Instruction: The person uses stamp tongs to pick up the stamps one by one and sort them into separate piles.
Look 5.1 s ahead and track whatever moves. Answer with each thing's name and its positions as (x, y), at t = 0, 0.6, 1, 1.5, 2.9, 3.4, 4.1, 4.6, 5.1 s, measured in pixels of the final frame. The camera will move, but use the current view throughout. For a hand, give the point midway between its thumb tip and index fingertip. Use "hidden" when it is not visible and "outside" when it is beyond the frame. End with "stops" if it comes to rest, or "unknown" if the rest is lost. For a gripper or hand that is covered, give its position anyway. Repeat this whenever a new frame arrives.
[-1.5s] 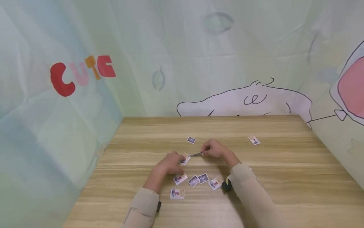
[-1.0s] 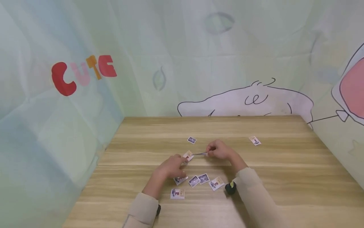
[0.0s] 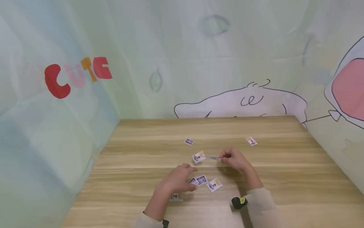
metal stamp tongs: (214, 158) (226, 157) (235, 156) (244, 153) (262, 149) (265, 150) (268, 152) stops
cream illustrated stamp: (199, 157) (211, 153) (220, 151) (230, 148) (248, 142) (252, 143) (254, 145) stops
small dark blue stamp: (201, 180) (201, 180) (201, 180) (202, 179) (199, 173) stops
left hand: (190, 177) (195, 190) (196, 194) (195, 192) (190, 185) stops
right hand: (214, 159) (225, 159) (233, 158) (242, 156) (259, 152) (264, 153) (267, 155) (270, 157) (268, 159)

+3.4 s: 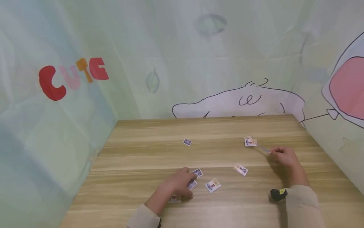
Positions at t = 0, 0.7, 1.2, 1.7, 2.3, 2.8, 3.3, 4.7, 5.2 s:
metal stamp tongs: (264, 149) (267, 152) (269, 153) (268, 154) (260, 155) (250, 156) (240, 158) (219, 168) (216, 173)
right hand: (263, 152) (266, 154) (268, 156) (267, 158) (257, 158) (247, 159) (238, 161) (219, 169) (217, 173)

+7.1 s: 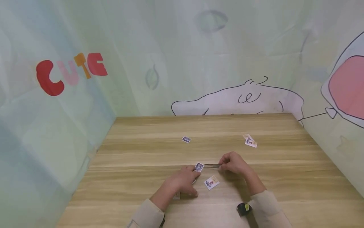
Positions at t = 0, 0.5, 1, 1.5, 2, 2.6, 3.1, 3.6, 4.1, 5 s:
metal stamp tongs: (213, 166) (211, 164) (211, 165) (213, 165) (217, 161) (216, 155) (211, 150) (207, 147) (203, 144) (203, 142)
small dark blue stamp: (199, 167) (199, 167) (199, 167) (201, 166) (205, 160) (204, 154) (199, 147) (196, 144) (192, 141) (192, 141)
left hand: (192, 182) (191, 183) (192, 183) (191, 182) (194, 183) (199, 192) stops
right hand: (213, 166) (210, 163) (208, 164) (211, 164) (216, 162) (215, 157) (210, 151) (205, 147) (201, 145) (200, 143)

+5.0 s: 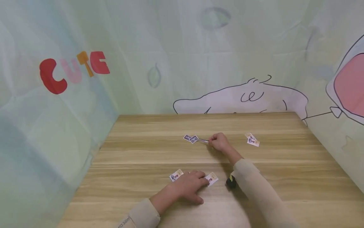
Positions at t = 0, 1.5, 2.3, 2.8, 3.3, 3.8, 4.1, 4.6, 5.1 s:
metal stamp tongs: (205, 141) (219, 158) (225, 168) (226, 175) (226, 178) (224, 177) (222, 175) (221, 175) (223, 172)
right hand: (202, 142) (219, 160) (225, 169) (226, 175) (226, 178) (223, 177) (222, 176) stops

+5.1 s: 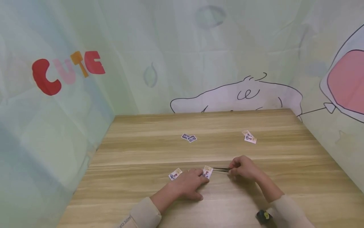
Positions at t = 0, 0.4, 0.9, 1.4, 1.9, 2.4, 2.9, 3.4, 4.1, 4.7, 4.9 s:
metal stamp tongs: (222, 170) (221, 173) (218, 173) (218, 173) (221, 172) (229, 167) (237, 162) (243, 157) (250, 152) (258, 146) (262, 145)
cream illustrated stamp: (208, 172) (207, 172) (208, 172) (208, 172) (210, 171) (219, 164) (226, 157) (233, 152) (240, 146) (248, 140) (252, 139)
left hand: (199, 188) (199, 187) (199, 187) (199, 188) (199, 188) (205, 186) (208, 183) (216, 182) (221, 176) (226, 175) (227, 174)
right hand: (222, 171) (222, 174) (218, 174) (218, 173) (221, 172) (230, 169) (237, 164) (244, 161) (249, 155) (257, 150) (261, 149)

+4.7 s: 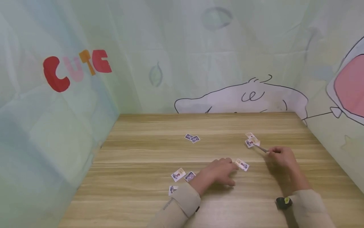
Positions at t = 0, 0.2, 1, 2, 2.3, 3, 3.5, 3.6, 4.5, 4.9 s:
metal stamp tongs: (261, 148) (265, 148) (269, 147) (272, 151) (268, 155) (263, 165) (263, 169) (262, 170) (257, 172) (256, 172)
cream illustrated stamp: (251, 142) (256, 141) (260, 141) stops
right hand: (260, 152) (264, 151) (268, 150) (271, 157) (268, 159) (262, 169) (261, 173) (261, 173) (258, 175) (256, 174)

